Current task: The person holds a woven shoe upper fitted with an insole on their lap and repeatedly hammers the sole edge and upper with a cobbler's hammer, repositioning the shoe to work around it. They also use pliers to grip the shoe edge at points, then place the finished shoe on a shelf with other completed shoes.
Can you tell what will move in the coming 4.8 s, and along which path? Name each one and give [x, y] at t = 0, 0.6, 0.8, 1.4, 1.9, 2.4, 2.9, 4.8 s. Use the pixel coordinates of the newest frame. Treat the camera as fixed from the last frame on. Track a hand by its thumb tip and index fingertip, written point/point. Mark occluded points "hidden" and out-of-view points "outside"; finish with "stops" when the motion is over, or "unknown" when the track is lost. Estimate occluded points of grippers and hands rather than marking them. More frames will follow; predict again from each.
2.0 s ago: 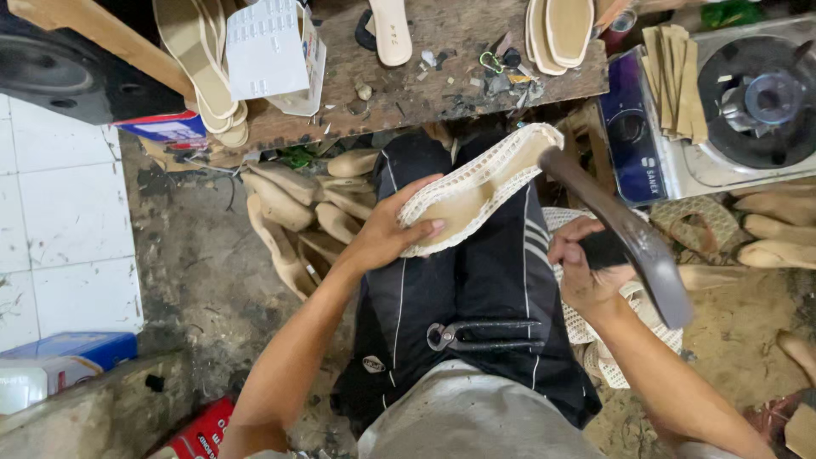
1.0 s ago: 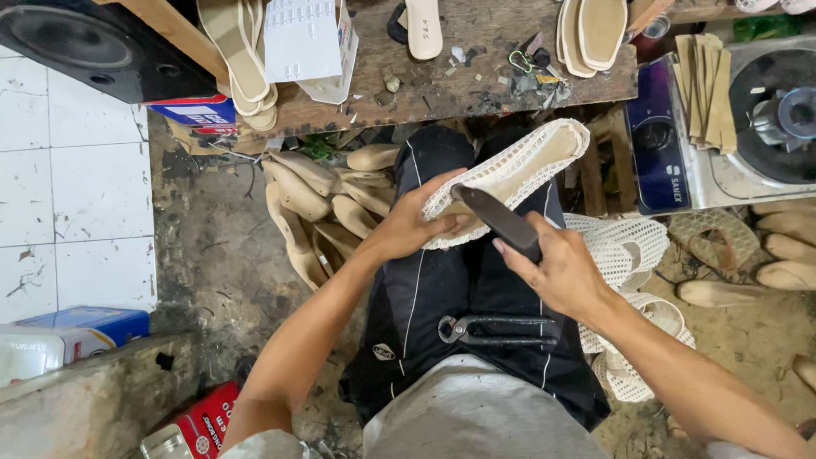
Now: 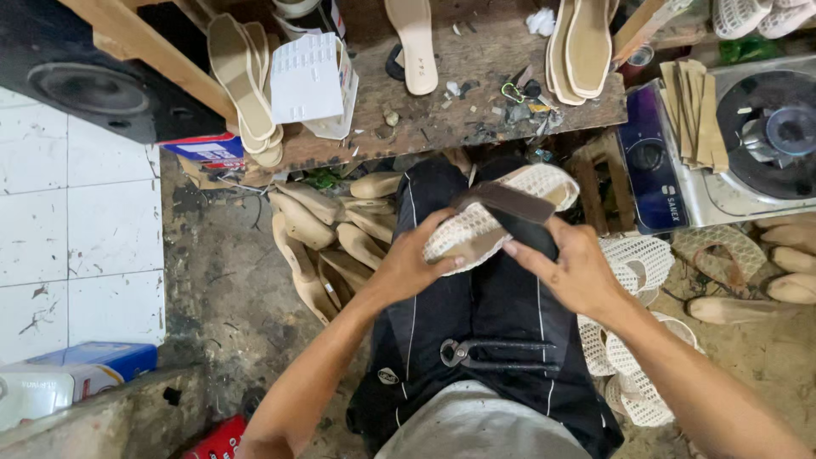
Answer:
cobbler's hammer with black handle: [520, 217] [482, 92] stops
black metal pliers: [495, 354] [495, 354] [495, 354] [541, 345] [576, 310] [551, 275] [505, 61] [526, 73]
cream woven shoe on a last: [497, 219] [498, 241] [471, 234] [502, 275] [517, 273] [486, 271] [491, 271] hidden
left hand: [462, 263]/[460, 206] [522, 217]/[499, 150] [493, 203]/[459, 133] [524, 271]/[510, 196] [531, 297]/[527, 231] [503, 264]/[484, 192] [510, 266]/[495, 199] [469, 210]/[476, 189]
right hand: [512, 245]/[522, 216] [493, 105]/[502, 78] [572, 173]/[571, 168] [539, 355]/[527, 343] [568, 332]/[558, 331] [539, 277]/[539, 278] [498, 75]/[500, 54] unknown

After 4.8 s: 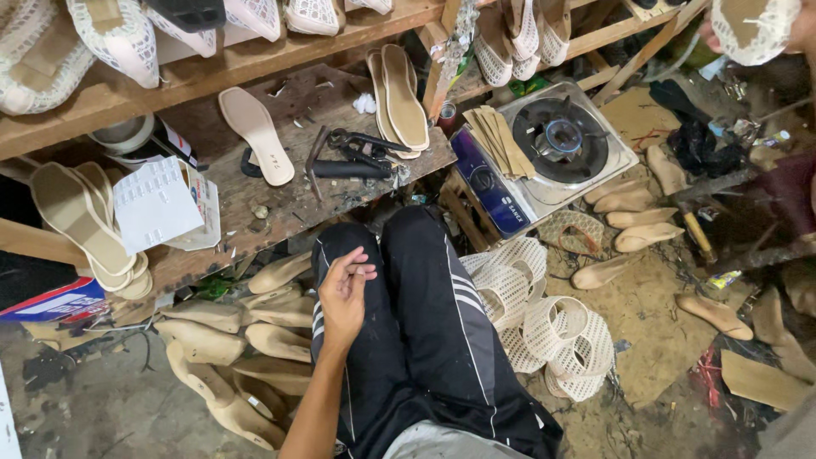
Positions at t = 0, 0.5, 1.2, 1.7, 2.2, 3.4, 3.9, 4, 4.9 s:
cream woven shoe on a last: hidden hidden [692, 35] [406, 251] [381, 289] [372, 276] stops
left hand: [363, 269]/[362, 249] [364, 269]/[366, 251] [368, 259]/[370, 243] [430, 260]/[396, 214] [422, 290]/[401, 237] [409, 280]/[422, 241] [408, 290]/[421, 246] [407, 290]/[418, 250] [413, 292]/[396, 244]

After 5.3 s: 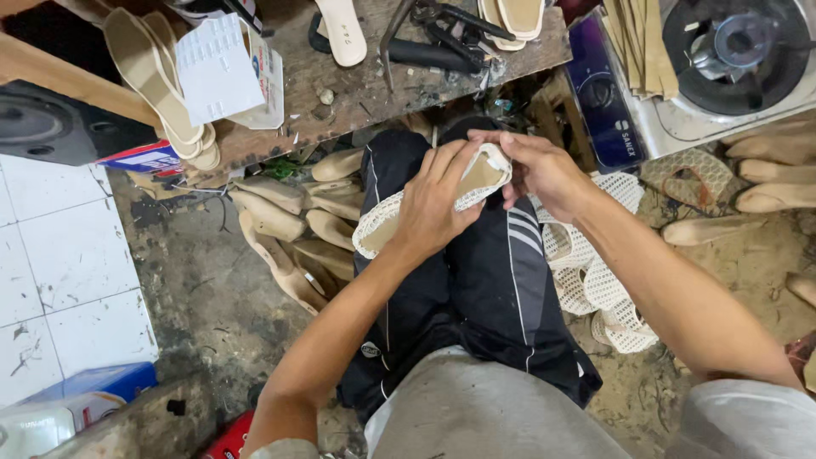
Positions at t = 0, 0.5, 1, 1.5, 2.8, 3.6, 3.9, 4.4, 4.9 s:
cobbler's hammer with black handle: [421, 52] [421, 52] [421, 52] [421, 52] [415, 9] [504, 188] [508, 163] [566, 163] [519, 176]
cream woven shoe on a last: [431, 201] [431, 202] [430, 198] [425, 201] stops
left hand: [477, 208]/[474, 139] [479, 203]/[477, 147] [478, 201]/[470, 146] [475, 203]/[458, 154] [458, 200]/[425, 160] [464, 198]/[430, 162] stops
right hand: [503, 133]/[474, 136] [488, 142]/[471, 150] [477, 142]/[474, 161] [464, 149]/[465, 161] [407, 16]/outside [498, 219]/[506, 188] [510, 190]/[516, 181] [540, 183]/[538, 178] [519, 198]/[520, 194]

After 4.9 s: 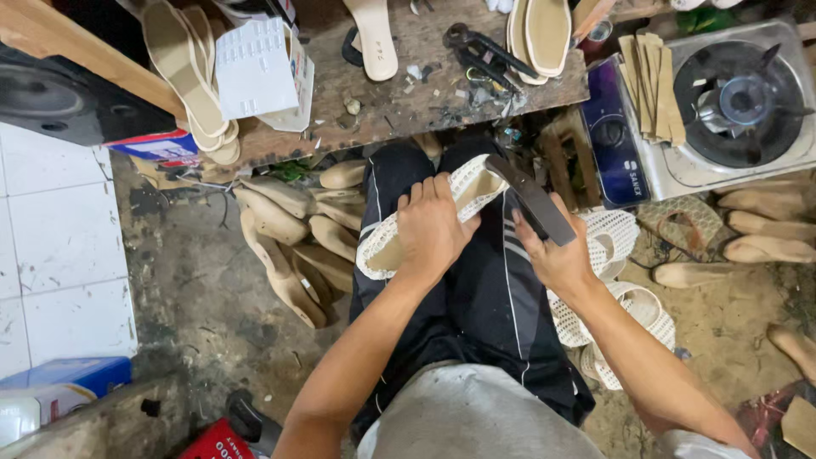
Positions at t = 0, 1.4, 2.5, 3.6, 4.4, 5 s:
cobbler's hammer with black handle: [533, 203] [467, 65] stops
cream woven shoe on a last: [433, 217] [446, 183] [452, 294] [450, 296] [463, 192] [460, 179]
left hand: [476, 215]/[448, 177] [465, 210]/[415, 122] [415, 209]/[447, 222] [430, 246]/[446, 233] [425, 192]/[413, 149] [425, 199]/[411, 143]
right hand: [531, 224]/[531, 220] [452, 215]/[474, 161] [449, 318]/[443, 283] [446, 307]/[438, 271] [468, 203]/[458, 165] [426, 209]/[421, 145]

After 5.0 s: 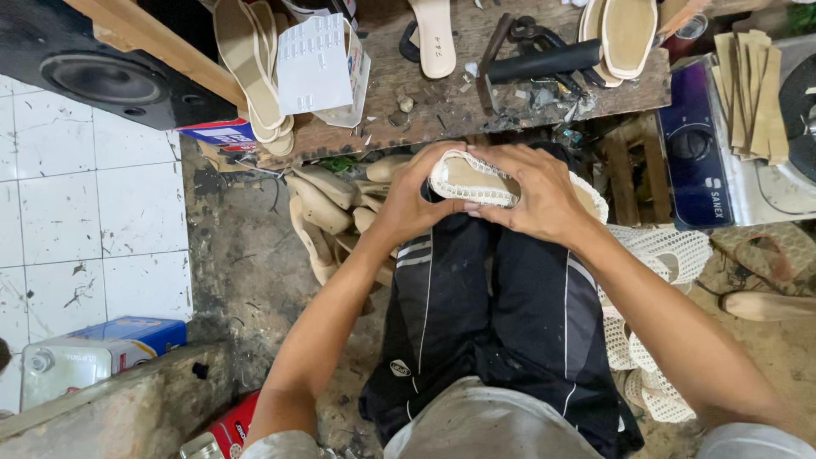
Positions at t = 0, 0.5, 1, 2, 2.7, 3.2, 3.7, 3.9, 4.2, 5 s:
cobbler's hammer with black handle: [533, 62] [533, 62] [533, 62] [533, 62] [533, 62] [533, 62] [533, 62] [533, 62] [533, 62] [511, 70]
cream woven shoe on a last: [513, 187] [510, 183] [514, 189] [510, 189] [510, 188] [511, 194] [516, 196] [516, 195] [514, 192] [522, 205]
left hand: [473, 205]/[464, 146] [470, 202]/[460, 143] [462, 212]/[451, 149] [445, 219]/[463, 155] [444, 214]/[451, 156] [446, 193]/[453, 163] [447, 176]/[450, 166] [444, 186]/[450, 161] [447, 223]/[450, 158] [475, 228]/[451, 176]
right hand: [473, 216]/[474, 148] [473, 209]/[471, 153] [481, 208]/[468, 156] [472, 220]/[466, 171] [475, 216]/[465, 162] [475, 221]/[462, 167] [476, 220]/[461, 169] [479, 221]/[461, 170] [478, 224]/[458, 173] [525, 83]/[521, 53]

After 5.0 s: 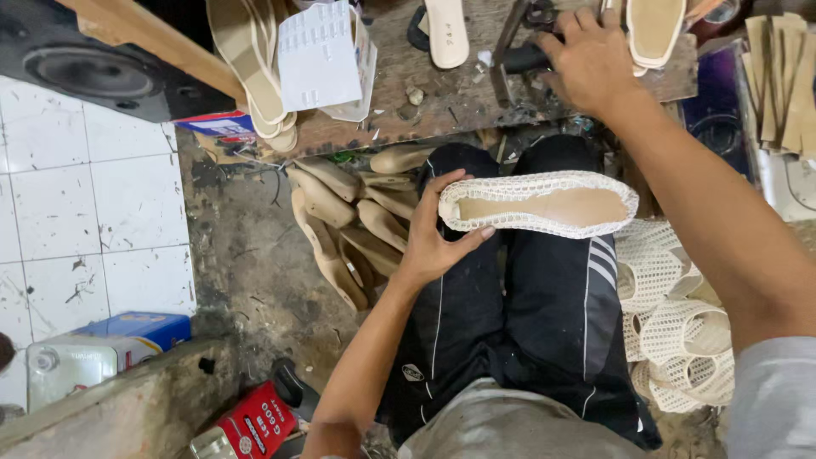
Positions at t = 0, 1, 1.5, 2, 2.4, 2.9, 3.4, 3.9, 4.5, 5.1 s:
cobbler's hammer with black handle: [525, 57] [622, 288] [500, 214] [526, 240] [537, 228] [503, 238] [556, 257] [632, 289] [694, 265] [680, 293]
cream woven shoe on a last: [538, 204] [532, 186] [531, 184] [534, 189] [530, 188] [532, 190] [532, 193] [541, 231] [541, 273] [538, 276]
left hand: [489, 228]/[463, 173] [488, 209]/[459, 167] [485, 212]/[459, 170] [483, 213]/[459, 173] [482, 213]/[457, 172] [482, 216]/[458, 174] [481, 214]/[457, 170] [483, 249]/[473, 207] [517, 309]/[506, 253] [546, 326]/[539, 249]
right hand: [540, 71]/[537, 39] [540, 274]/[546, 244] [509, 238]/[519, 225] [523, 253]/[529, 251] [527, 244]/[540, 240] [501, 244]/[524, 229] [525, 248]/[542, 237] [588, 305]/[589, 282] [639, 293]/[631, 287] [590, 313]/[627, 284]

